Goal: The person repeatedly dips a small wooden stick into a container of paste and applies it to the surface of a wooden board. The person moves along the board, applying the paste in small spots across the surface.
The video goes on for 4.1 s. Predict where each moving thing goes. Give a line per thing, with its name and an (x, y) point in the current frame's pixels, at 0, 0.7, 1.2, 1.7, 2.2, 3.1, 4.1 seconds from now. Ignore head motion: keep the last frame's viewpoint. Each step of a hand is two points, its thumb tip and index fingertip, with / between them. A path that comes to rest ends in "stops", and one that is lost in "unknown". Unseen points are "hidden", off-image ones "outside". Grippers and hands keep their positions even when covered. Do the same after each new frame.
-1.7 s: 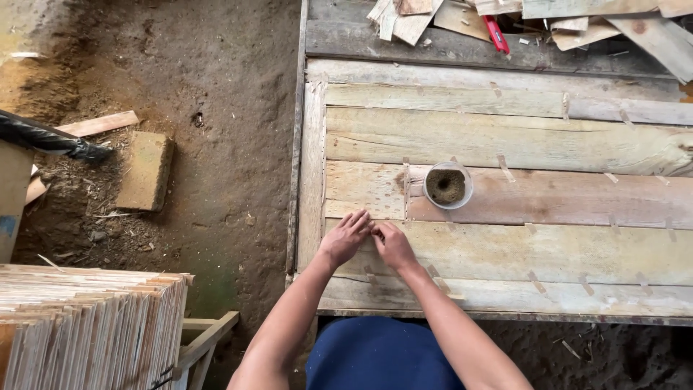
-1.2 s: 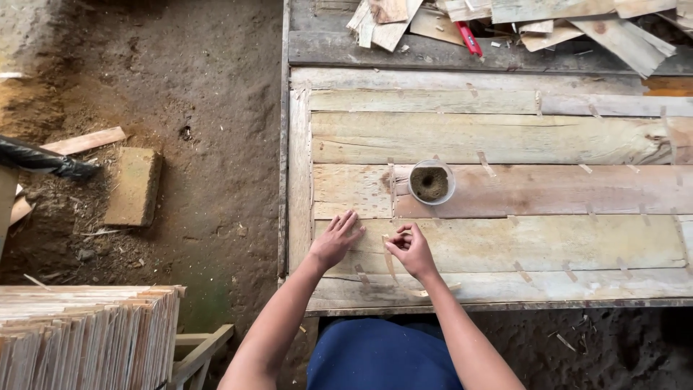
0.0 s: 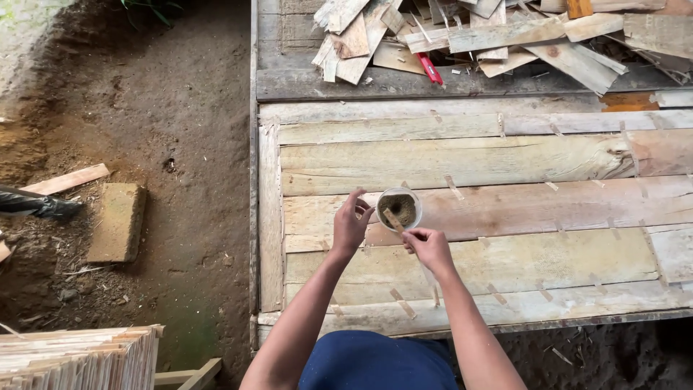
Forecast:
thin tan stick-like strip: (398, 225) (400, 209) (401, 209) (407, 214) (433, 199) (329, 206) (333, 217)
left hand: (373, 211)/(366, 192) (396, 240)/(405, 203) (392, 237)/(403, 202) (390, 228)/(396, 193) (403, 242)/(415, 206) (302, 213)/(310, 196) (307, 214)/(323, 199)
right hand: (402, 236)/(402, 234) (412, 212)/(407, 212) (407, 211)/(408, 210) (407, 217)/(410, 213) (435, 196)/(438, 194) (326, 202)/(329, 202) (325, 203)/(327, 202)

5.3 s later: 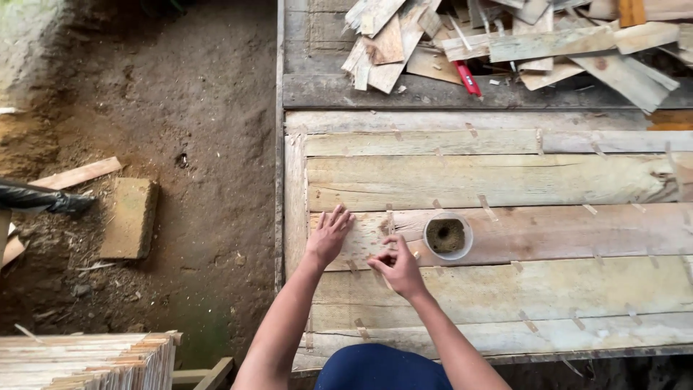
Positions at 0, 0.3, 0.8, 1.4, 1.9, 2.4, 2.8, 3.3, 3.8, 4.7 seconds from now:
clear plastic cup with brown contents: (447, 236) (447, 236) (448, 238) (449, 269) (495, 286) (532, 306) (572, 292) (577, 283) stops
thin tan stick-like strip: (388, 276) (429, 280) (520, 339) (634, 346) (659, 350) (654, 374) outside (635, 286) (610, 288) (588, 283)
left hand: (338, 240)/(355, 219) (344, 249)/(361, 221) (428, 242)/(422, 230) (425, 280)/(413, 265) (474, 295)/(464, 277) (511, 306)/(506, 288) (552, 295)/(547, 277) (632, 285)/(617, 267) (593, 280)/(578, 259) (584, 317)/(589, 278)
right hand: (371, 261)/(383, 246) (432, 280)/(440, 270) (542, 318)/(543, 315) (680, 330)/(680, 325) (682, 334)/(682, 321) (662, 348)/(661, 343) outside (645, 291)/(636, 280) (621, 297)/(610, 291) (601, 290)/(593, 291)

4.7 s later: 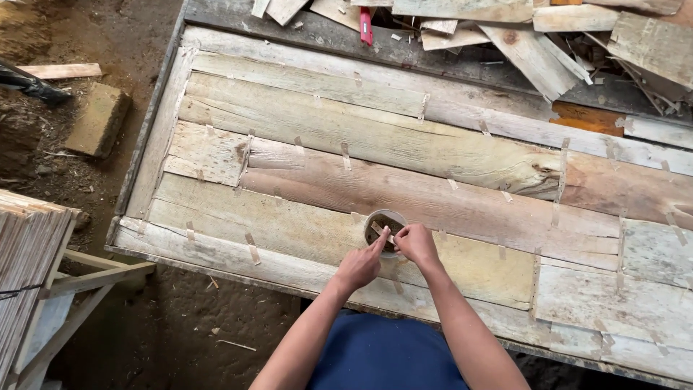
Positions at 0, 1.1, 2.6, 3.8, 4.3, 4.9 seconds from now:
thin tan stick-like strip: (387, 234) (395, 242) (411, 188) (412, 198) stops
left hand: (370, 263)/(388, 229) (374, 257)/(383, 220) (384, 186)/(402, 164) (386, 185)/(404, 170) (383, 186)/(405, 171) (381, 188)/(404, 170)
right hand: (396, 243)/(391, 244) (395, 245)/(398, 244) (406, 177)/(406, 179) (408, 174)/(412, 175) (407, 181)/(410, 178) (407, 182)/(411, 179)

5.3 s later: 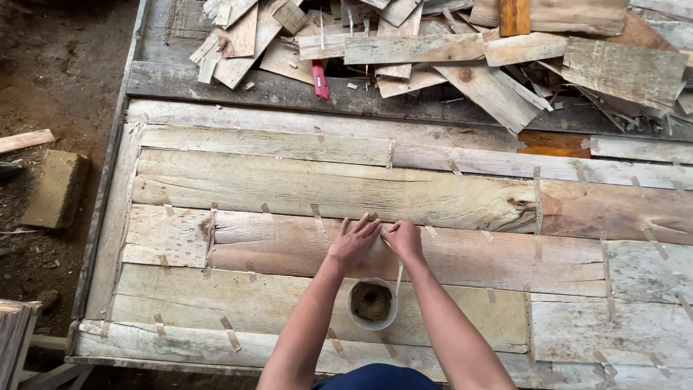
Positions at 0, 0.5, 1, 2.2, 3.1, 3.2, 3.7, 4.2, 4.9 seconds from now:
clear plastic cup with brown contents: (372, 302) (372, 302) (372, 302) (373, 305) (451, 314) (454, 330) (434, 379) (479, 372) outside
thin tan stick-like strip: (397, 264) (393, 258) (392, 262) (295, 315) (272, 340) (288, 332) (364, 359) (449, 379) outside
left hand: (361, 248)/(381, 228) (360, 248)/(383, 230) (362, 248)/(382, 232) (300, 313)/(294, 296) (289, 342)/(289, 324) (301, 338)/(304, 327) (362, 368)/(367, 352) (450, 388)/(450, 372) outside
right hand: (384, 235)/(389, 233) (385, 233)/(382, 233) (384, 236)/(381, 235) (384, 301)/(387, 287) (469, 330)/(474, 330) (470, 349)/(473, 348) outside outside/(498, 383) outside

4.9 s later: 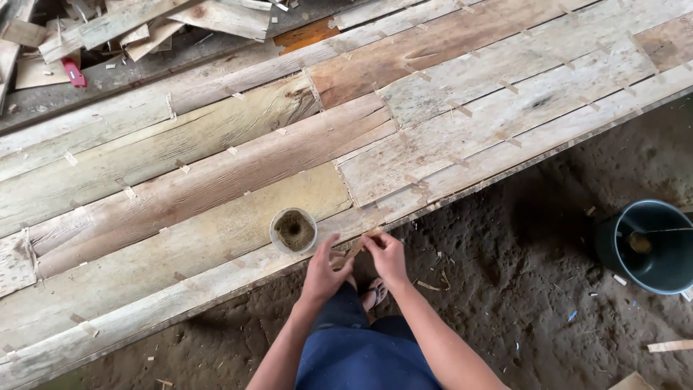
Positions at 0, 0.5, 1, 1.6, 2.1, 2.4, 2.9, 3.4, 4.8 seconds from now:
clear plastic cup with brown contents: (293, 231) (302, 231) (320, 208) stops
thin tan stick-like strip: (355, 249) (396, 238) (330, 201) (315, 202) (322, 207) (326, 209) (422, 193) (411, 194) (402, 186)
left hand: (353, 262)/(340, 236) (282, 231)/(280, 223) (290, 211)/(289, 200) (325, 231)/(310, 199) (326, 232)/(305, 195) (318, 229)/(304, 194) (375, 223)/(379, 198) (380, 212)/(389, 191) (383, 205)/(393, 192)
right hand: (360, 239)/(360, 241) (390, 216)/(388, 214) (326, 202)/(329, 199) (318, 205)/(322, 201) (326, 209)/(328, 206) (333, 211)/(333, 208) (415, 185)/(417, 185) (405, 191)/(409, 193) (393, 185)/(406, 188)

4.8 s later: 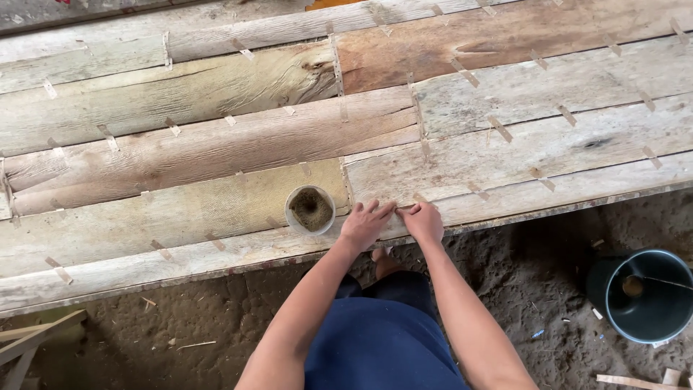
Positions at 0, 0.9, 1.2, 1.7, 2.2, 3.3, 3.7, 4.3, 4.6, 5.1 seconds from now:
thin tan stick-like strip: (402, 212) (402, 215) (402, 218) (401, 216) (402, 215) (419, 242) (419, 236) (377, 254) (368, 258) (375, 253)
left hand: (377, 226)/(391, 214) (378, 229)/(396, 212) (383, 230)/(395, 214) (377, 231)/(398, 215) (379, 231)/(401, 213) (381, 240)/(402, 218) (405, 219)/(409, 212) (367, 229)/(366, 208) (310, 217)/(307, 206) (288, 211)/(286, 203)
right hand: (392, 212)/(406, 217) (403, 216)/(411, 219) (401, 220)/(411, 221) (401, 220)/(407, 220) (402, 218)/(405, 218) (420, 222)/(428, 222) (419, 226)/(427, 220) (364, 239)/(365, 236) (353, 240)/(353, 238) (377, 252)/(386, 235)

